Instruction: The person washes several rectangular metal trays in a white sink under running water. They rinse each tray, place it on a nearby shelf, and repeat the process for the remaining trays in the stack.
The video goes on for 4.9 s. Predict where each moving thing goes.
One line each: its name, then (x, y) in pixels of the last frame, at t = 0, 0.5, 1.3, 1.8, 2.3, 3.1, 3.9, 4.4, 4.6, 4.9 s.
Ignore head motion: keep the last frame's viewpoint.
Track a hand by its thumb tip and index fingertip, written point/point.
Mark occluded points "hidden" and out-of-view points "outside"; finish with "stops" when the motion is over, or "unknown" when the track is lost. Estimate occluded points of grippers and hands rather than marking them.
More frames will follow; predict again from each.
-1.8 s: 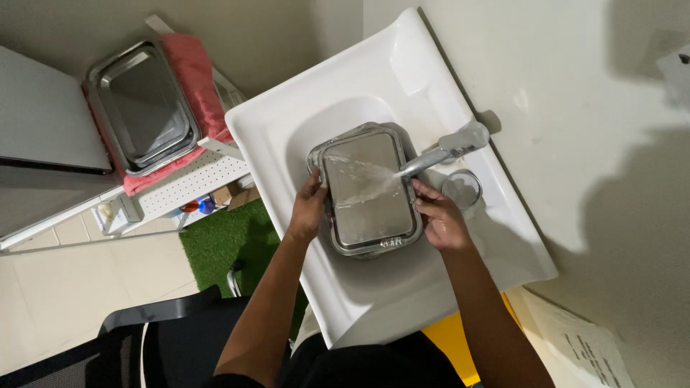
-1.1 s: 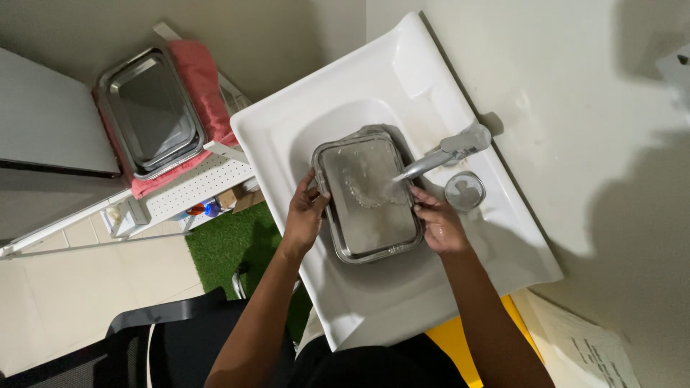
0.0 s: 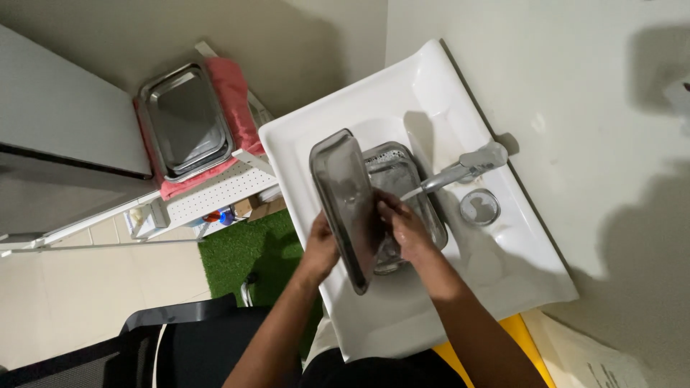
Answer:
shallow stained steel tray: (344, 207) (381, 192) (377, 205) (390, 203) (385, 196) (372, 194) (343, 178) (369, 201) (387, 180) (399, 169)
left hand: (355, 225)/(353, 204) (351, 215)/(347, 216) (346, 222)/(353, 223) (414, 193)/(415, 190) (380, 190)/(381, 187) (357, 210)/(352, 198) (327, 197)/(330, 187) (337, 205)/(335, 204) (353, 200)/(350, 187) (364, 189)/(363, 175)
right hand: (379, 204)/(371, 192) (432, 193)/(407, 189) (418, 207)/(410, 205) (433, 209)/(425, 208) (428, 200)/(422, 198) (407, 196)/(405, 194) (403, 187)/(402, 177) (408, 194)/(406, 191) (429, 184)/(426, 177) (441, 177)/(438, 169)

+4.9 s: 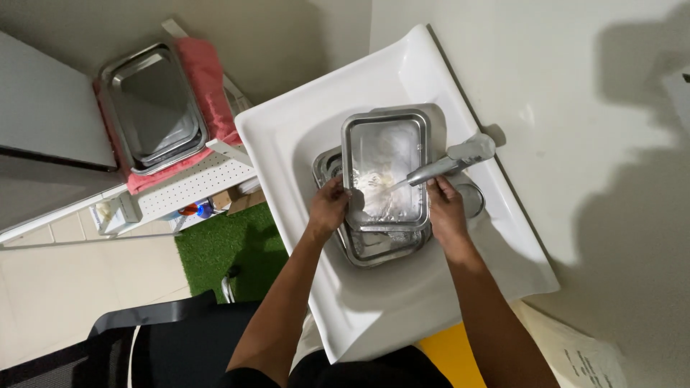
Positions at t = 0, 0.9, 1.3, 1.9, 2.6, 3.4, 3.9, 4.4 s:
shallow stained steel tray: (386, 171) (340, 179) (340, 177) (255, 179) (103, 107) (97, 106) (99, 102) (203, 119)
left hand: (350, 192)/(349, 177) (312, 231)/(308, 205) (304, 253)/(299, 229) (228, 227)/(214, 204) (96, 134)/(88, 130) (132, 155)/(147, 160) (134, 139)/(134, 139) (197, 172)/(204, 167)
right hand: (429, 180)/(426, 172) (373, 179)/(370, 173) (372, 170)/(365, 164) (324, 171)/(326, 163) (150, 98)/(156, 96) (143, 124)/(142, 114) (157, 127)/(163, 117) (265, 86)/(271, 71)

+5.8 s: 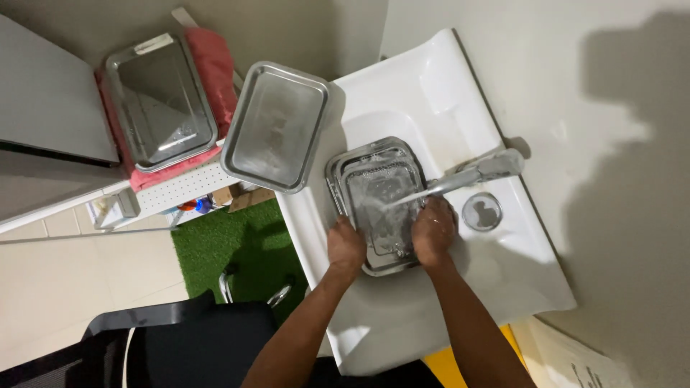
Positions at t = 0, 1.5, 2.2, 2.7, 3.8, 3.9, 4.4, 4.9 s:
steel tray with embossed base: (383, 210) (389, 204) (392, 210) (395, 203) (384, 195) (385, 193) (393, 193) (386, 202)
left hand: (358, 230)/(347, 223) (355, 216)/(348, 206) (357, 218)/(352, 206) (356, 213)/(351, 201) (349, 212)/(341, 195) (347, 212)/(339, 194) (355, 208)/(348, 191) (350, 211)/(350, 201)
right hand: (425, 209)/(429, 201) (427, 207)/(431, 200) (431, 206)/(430, 197) (437, 209)/(439, 196) (428, 199)/(428, 193) (427, 198)/(427, 194) (441, 204)/(441, 191) (417, 205)/(417, 193)

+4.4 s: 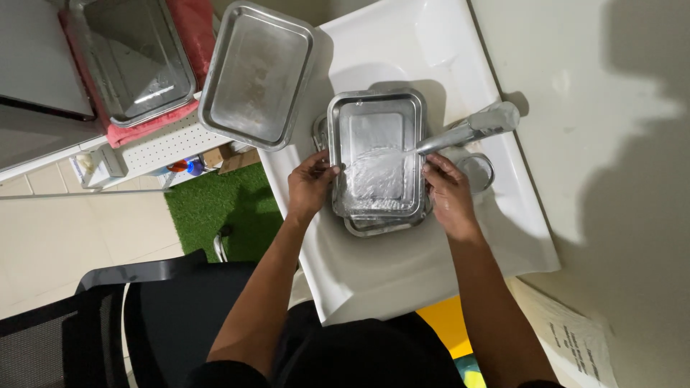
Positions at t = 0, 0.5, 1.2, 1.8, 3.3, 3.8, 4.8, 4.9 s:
steel tray with embossed base: (376, 154) (367, 163) (355, 190) (368, 182) (379, 183) (374, 160) (367, 156) (366, 156)
left hand: (337, 170)/(330, 152) (329, 171)/(330, 161) (306, 172)/(315, 173) (327, 167)/(324, 155) (337, 167)/(337, 156) (337, 156)/(329, 136) (341, 146)/(327, 119) (342, 145)/(329, 118)
right hand: (426, 168)/(427, 154) (402, 169)/(403, 157) (404, 199)/(384, 188) (414, 194)/(413, 180) (426, 195)/(425, 180) (423, 183)/(422, 164) (416, 166)/(411, 160) (414, 166)/(406, 160)

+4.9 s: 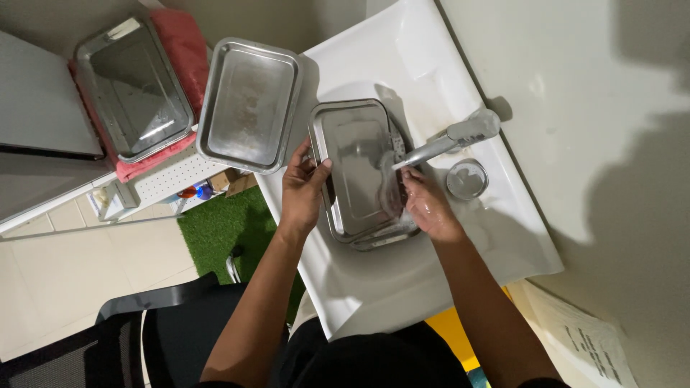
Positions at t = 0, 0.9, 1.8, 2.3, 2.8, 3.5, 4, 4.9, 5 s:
steel tray with embossed base: (356, 170) (372, 177) (364, 186) (371, 175) (384, 178) (364, 176) (345, 183) (352, 168) (344, 177)
left hand: (329, 163)/(315, 137) (333, 171)/(322, 155) (334, 183)/(311, 156) (335, 174)/(318, 150) (346, 177)/(335, 161) (332, 187)/(312, 155) (317, 185)/(311, 157) (330, 210)/(316, 189) (319, 211)/(308, 190)
right hand: (407, 175)/(398, 169) (421, 196)/(415, 175) (412, 196)/(403, 178) (419, 191)/(416, 171) (429, 190)/(423, 169) (413, 188)/(408, 171) (377, 179)/(369, 169) (404, 184)/(393, 171) (389, 190)/(387, 173)

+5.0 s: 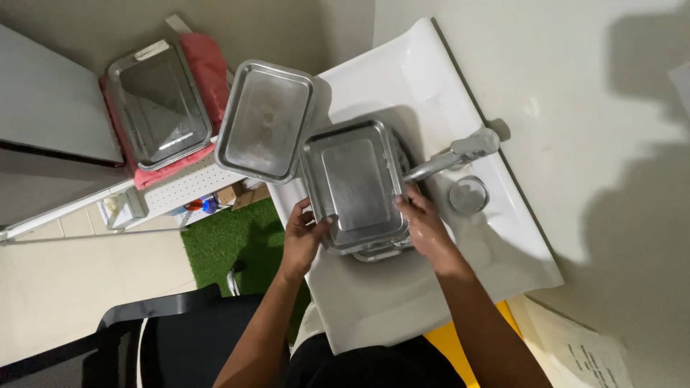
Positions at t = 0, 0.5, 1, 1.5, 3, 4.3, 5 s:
steel tray with embossed base: (355, 186) (379, 189) (385, 186) (386, 187) (353, 160) (253, 160) (252, 136)
left hand: (330, 218)/(319, 198) (350, 207)/(339, 193) (362, 191)/(353, 186) (360, 197)/(352, 193) (310, 212)/(309, 201) (215, 191)/(210, 175) (212, 149)/(195, 127)
right hand: (398, 200)/(396, 184) (416, 204)/(412, 191) (424, 203)/(422, 188) (424, 203)/(420, 187) (412, 183)/(413, 168) (297, 200)/(312, 176) (304, 173)/(320, 159)

